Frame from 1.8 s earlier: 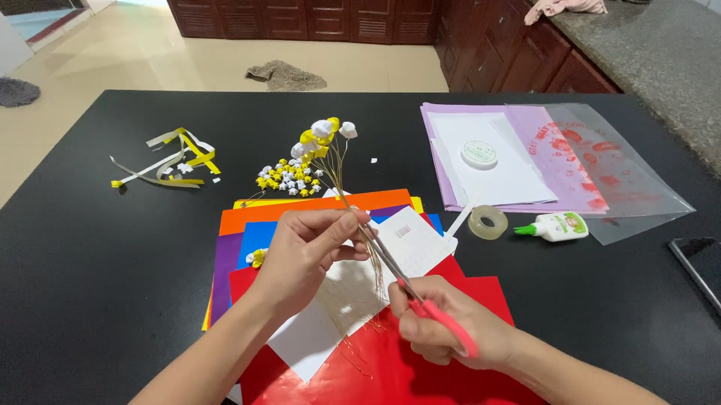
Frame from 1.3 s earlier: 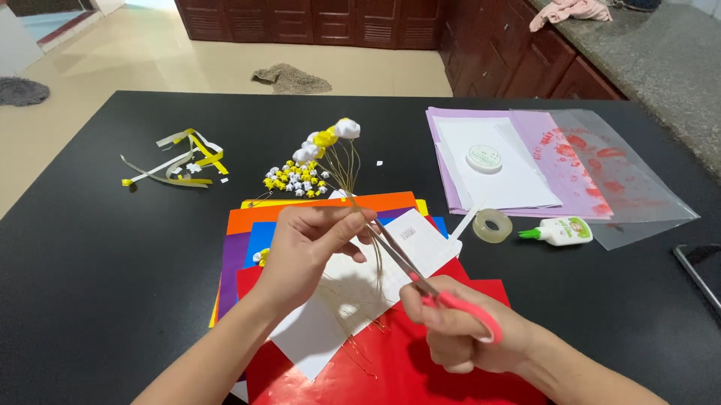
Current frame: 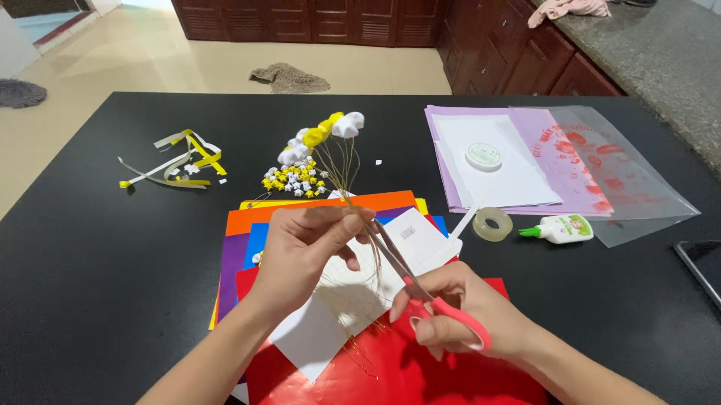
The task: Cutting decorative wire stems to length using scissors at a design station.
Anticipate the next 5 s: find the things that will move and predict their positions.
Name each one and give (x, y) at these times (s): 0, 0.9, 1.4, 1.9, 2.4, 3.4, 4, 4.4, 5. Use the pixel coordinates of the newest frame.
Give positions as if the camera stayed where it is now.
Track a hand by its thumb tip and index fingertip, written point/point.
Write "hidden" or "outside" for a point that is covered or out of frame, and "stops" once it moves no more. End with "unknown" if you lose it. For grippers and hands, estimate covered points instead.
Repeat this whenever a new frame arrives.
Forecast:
bouquet of yellow and white paper stars on gold wire stems: (347, 200) (356, 201) (357, 202) (358, 203) (362, 200) (354, 198) (367, 197) (363, 200) (378, 206)
left hand: (360, 219)/(374, 220) (363, 225)/(379, 222) (366, 229)/(383, 233) (369, 230)/(386, 238) (368, 230)/(387, 226) (373, 228)/(389, 229) (384, 237)/(399, 243) (385, 241)/(402, 248) (393, 246)/(409, 257)
right hand: (413, 326)/(395, 325) (416, 325)/(437, 340) (396, 335)/(427, 347) (409, 329)/(435, 339) (427, 328)/(433, 354) (387, 332)/(425, 342) (404, 319)/(432, 341) (394, 324)/(424, 336) (388, 310)/(416, 329)

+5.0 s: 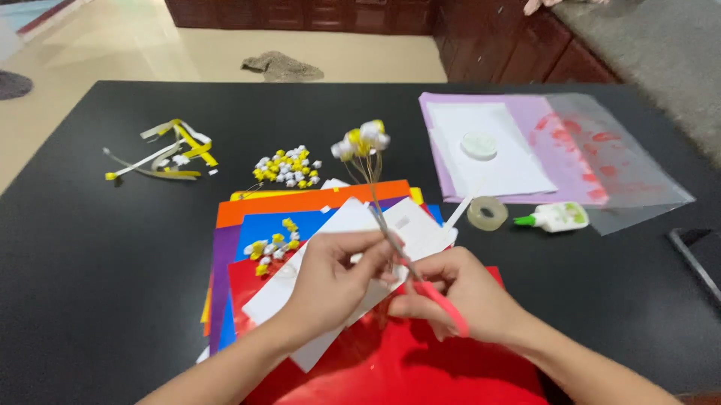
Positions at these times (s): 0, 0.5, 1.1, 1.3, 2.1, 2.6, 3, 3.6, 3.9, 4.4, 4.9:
pink-handled scissors: (417, 280) (431, 247) (420, 265) stops
bouquet of yellow and white paper stars on gold wire stems: (375, 200) (364, 191) (400, 197) (409, 208) (420, 234) (420, 238) (420, 240) (417, 238) (415, 244) (429, 243) (413, 241)
left hand: (390, 241)/(407, 251) (370, 222)/(390, 220) (377, 231)/(397, 227) (382, 239)/(400, 241) (401, 263)/(407, 260) (404, 262)/(412, 259) (409, 262)/(418, 256) (409, 273)/(413, 272) (409, 270)/(418, 269) (408, 265)/(416, 259) (403, 262)/(400, 263)
right hand: (386, 305)/(414, 323) (400, 282)/(444, 245) (442, 275)/(429, 261) (418, 243)/(404, 224) (412, 243)/(410, 258) (415, 249)/(422, 265) (418, 245)/(411, 260) (412, 244)/(421, 268) (410, 251)/(422, 280) (424, 247)/(418, 256) (415, 247)/(406, 253)

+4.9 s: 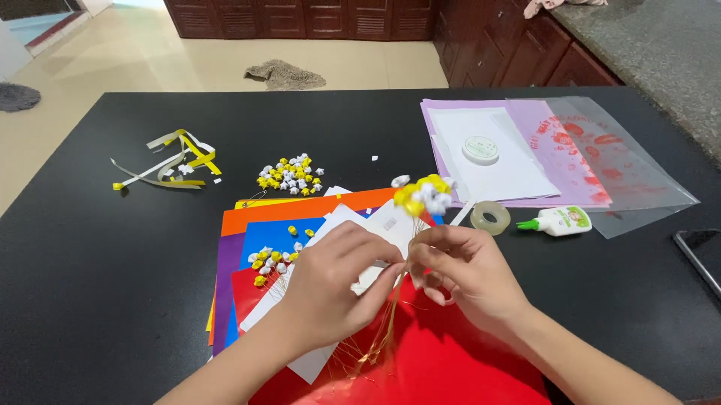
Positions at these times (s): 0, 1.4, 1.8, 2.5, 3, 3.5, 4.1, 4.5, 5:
pink-handled scissors: (419, 271) (419, 271) (419, 271) (419, 271) (419, 271) (411, 267) (421, 262) (430, 253) (433, 248)
bouquet of yellow and white paper stars on gold wire stems: (411, 245) (422, 243) (429, 258) (431, 248) (402, 217) (381, 204) (361, 188) (348, 189) (352, 187)
left hand: (401, 266)/(398, 267) (395, 259)/(400, 258) (406, 263)/(418, 275) (393, 247)/(417, 234) (395, 255)/(409, 247) (379, 239)/(393, 230) (355, 223)/(378, 223) (342, 214)/(363, 206) (347, 213)/(368, 209)
right hand: (413, 250)/(405, 257) (411, 246)/(409, 258) (420, 262)/(420, 278) (443, 236)/(432, 252) (414, 267)/(444, 287) (431, 302)/(416, 284) (432, 265)/(439, 270) (446, 244)/(433, 232) (453, 278)/(403, 227)

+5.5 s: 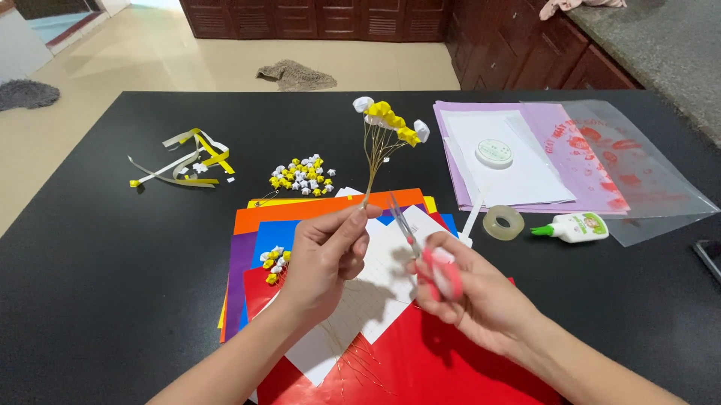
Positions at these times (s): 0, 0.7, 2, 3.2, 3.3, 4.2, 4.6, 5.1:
pink-handled scissors: (420, 253) (448, 253) (445, 282) (433, 298) (429, 302) (436, 299) (445, 289) (456, 267)
bouquet of yellow and white paper stars on gold wire stems: (368, 189) (374, 189) (387, 199) (377, 203) (372, 200) (398, 217) (403, 214) (395, 200)
left hand: (363, 214)/(383, 211) (365, 217)/(387, 216) (377, 229)/(397, 221) (379, 228)/(396, 239) (374, 223)/(390, 246) (382, 237)/(390, 233) (374, 237)/(383, 226) (384, 225)/(393, 225)
right hand: (423, 278)/(426, 256) (458, 299)/(420, 212) (477, 314)/(422, 318) (437, 359)/(416, 328) (431, 358)/(409, 330) (415, 335)/(430, 335) (426, 316)/(448, 335) (464, 271)/(452, 312)

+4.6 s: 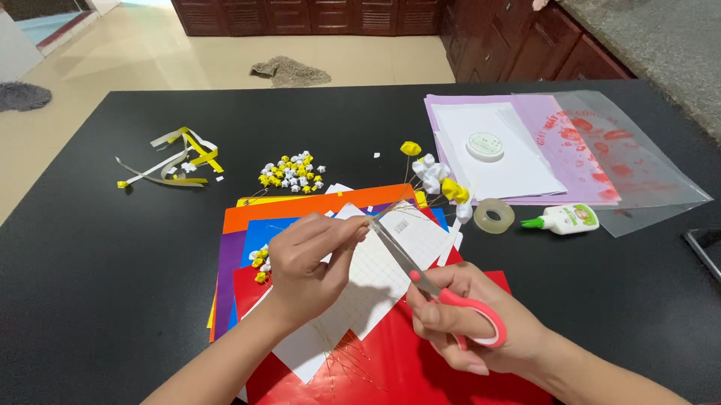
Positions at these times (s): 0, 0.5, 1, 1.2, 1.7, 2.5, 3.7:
pink-handled scissors: (426, 285) (436, 262) (419, 250) (411, 266) (409, 274) (409, 274) hidden
bouquet of yellow and white paper stars on gold wire stems: (388, 209) (380, 196) (388, 200) (400, 209) (415, 233) (415, 251) (405, 249)
left hand: (359, 233)/(367, 222) (369, 221)/(379, 221) (365, 224)/(379, 207) (376, 233)/(387, 220) (384, 253)/(392, 245) (388, 251)/(405, 264) (395, 254)/(408, 260)
right hand: (411, 311)/(432, 330) (448, 266)/(437, 307) (434, 272)/(427, 257) (428, 276)/(406, 254) (423, 242)/(405, 231) (406, 258)/(398, 269) (406, 248)/(389, 252)

